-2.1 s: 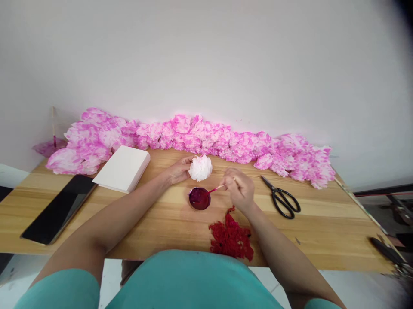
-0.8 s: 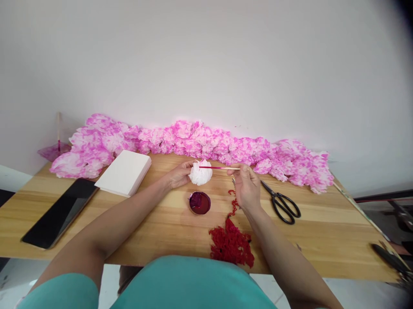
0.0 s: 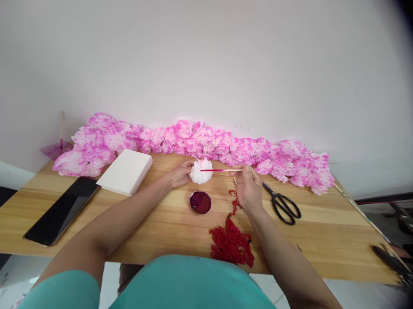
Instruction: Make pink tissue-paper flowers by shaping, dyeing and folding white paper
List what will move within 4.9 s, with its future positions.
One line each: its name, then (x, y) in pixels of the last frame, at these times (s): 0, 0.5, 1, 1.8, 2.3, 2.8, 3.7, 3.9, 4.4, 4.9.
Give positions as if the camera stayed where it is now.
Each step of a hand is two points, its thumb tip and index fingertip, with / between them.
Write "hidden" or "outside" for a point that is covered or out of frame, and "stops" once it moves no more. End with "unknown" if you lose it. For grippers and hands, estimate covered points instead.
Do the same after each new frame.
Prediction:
thin wooden stick with red-dyed tip: (222, 170) (219, 172) (222, 177) (226, 189) (220, 193) (227, 183) (215, 175) (217, 174) (216, 177) (218, 178)
right hand: (245, 167)/(235, 168) (240, 169)/(230, 169) (247, 169)/(235, 173) (243, 174)/(232, 183) (220, 185)/(217, 196) (245, 164)/(236, 175) (231, 174)/(223, 174) (236, 172)/(227, 172) (228, 175)/(220, 175) (233, 172)/(225, 175)

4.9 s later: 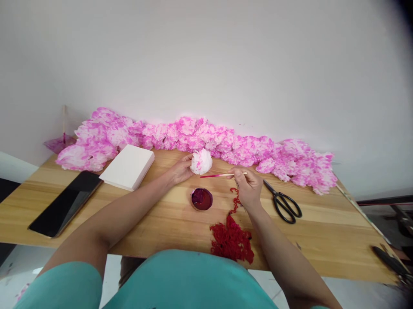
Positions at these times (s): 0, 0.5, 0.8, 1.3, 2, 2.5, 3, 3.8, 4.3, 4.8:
thin wooden stick with red-dyed tip: (221, 175) (222, 177) (220, 193) (228, 175) (228, 162) (227, 161) (227, 161) (226, 163) (227, 166) (231, 165)
left hand: (201, 161)/(202, 155) (201, 162)/(201, 156) (201, 162)/(200, 158) (202, 167)/(201, 163) stops
right hand: (235, 170)/(227, 173) (235, 173)/(227, 177) (221, 187)/(223, 198) (250, 166)/(239, 172) (250, 162)/(242, 163) (247, 162)/(239, 161) (247, 163)/(239, 162) (244, 164)/(238, 163) (245, 165)/(238, 165) (248, 163)/(241, 165)

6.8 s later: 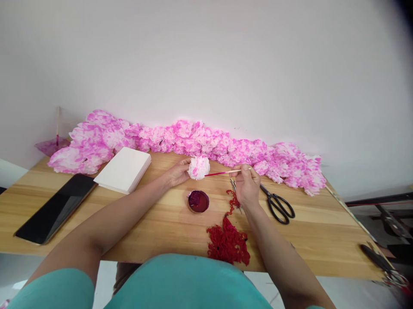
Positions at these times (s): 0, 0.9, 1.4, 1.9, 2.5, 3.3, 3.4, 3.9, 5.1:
thin wooden stick with red-dyed tip: (225, 173) (216, 194) (218, 182) (227, 166) (224, 174) (222, 172) (224, 173) (218, 174) (218, 177)
right hand: (243, 165)/(235, 169) (218, 186)/(214, 197) (237, 169)/(227, 176) (239, 166)/(235, 166) (235, 168)/(231, 172) (233, 170)/(228, 172) (237, 171)/(229, 172) (229, 172)/(223, 173) (233, 170)/(224, 174)

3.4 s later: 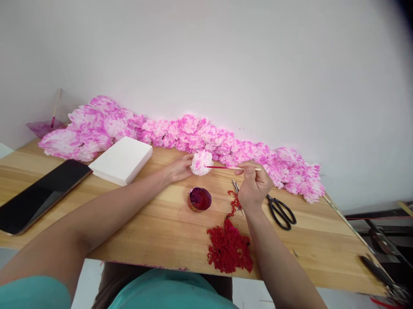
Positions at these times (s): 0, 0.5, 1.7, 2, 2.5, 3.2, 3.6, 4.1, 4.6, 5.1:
thin wooden stick with red-dyed tip: (232, 167) (225, 169) (224, 172) (228, 170) (228, 169) (235, 166) (237, 164) (234, 162) (221, 188) (229, 177)
right hand: (246, 165)/(237, 167) (237, 166)/(229, 169) (241, 164)/(230, 170) (244, 163)/(235, 169) (244, 164)/(235, 169) (255, 163)/(243, 167) (253, 163)/(241, 165) (254, 163)/(240, 163) (242, 178)/(230, 187) (253, 164)/(238, 173)

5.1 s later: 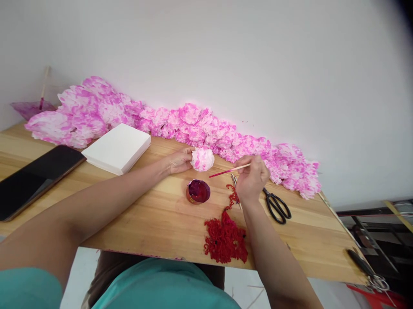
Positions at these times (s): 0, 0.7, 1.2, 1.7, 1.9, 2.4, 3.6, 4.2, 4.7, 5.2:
thin wooden stick with red-dyed tip: (230, 170) (232, 154) (231, 155) (229, 157) (232, 160) (227, 162) (231, 156) (230, 154) stops
right hand: (257, 157)/(239, 166) (259, 151)/(243, 154) (256, 151)/(244, 155) (254, 151)/(243, 156) (254, 151)/(243, 158) (249, 151)/(239, 159) (255, 149)/(244, 155) (254, 150)/(242, 154) (251, 150)/(239, 154) (250, 150)/(238, 153)

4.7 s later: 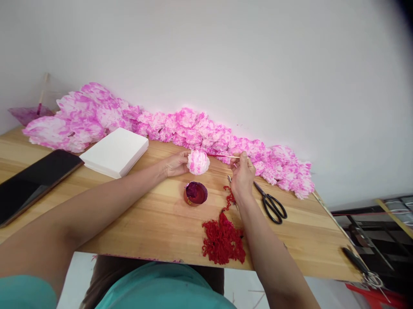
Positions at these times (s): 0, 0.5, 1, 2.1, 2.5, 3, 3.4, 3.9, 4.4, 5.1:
thin wooden stick with red-dyed tip: (223, 156) (223, 157) (225, 159) (227, 161) (226, 162) (224, 166) (221, 168) (222, 166) (223, 163) (210, 184)
left hand: (198, 164)/(200, 157) (197, 164)/(198, 156) (197, 164)/(199, 159) (197, 164)/(200, 157) (198, 162)/(199, 157) (199, 160)/(199, 156) (197, 159)/(198, 155) (196, 162)/(198, 152) (197, 162)/(199, 152) (198, 155)/(198, 150)
right hand: (245, 152)/(234, 156) (245, 152)/(234, 155) (247, 156)/(234, 158) (248, 160)/(234, 161) (236, 164)/(227, 163) (238, 165)/(228, 169) (234, 166)/(225, 172) (237, 159)/(226, 164) (245, 153)/(236, 160) (217, 172)/(215, 184)

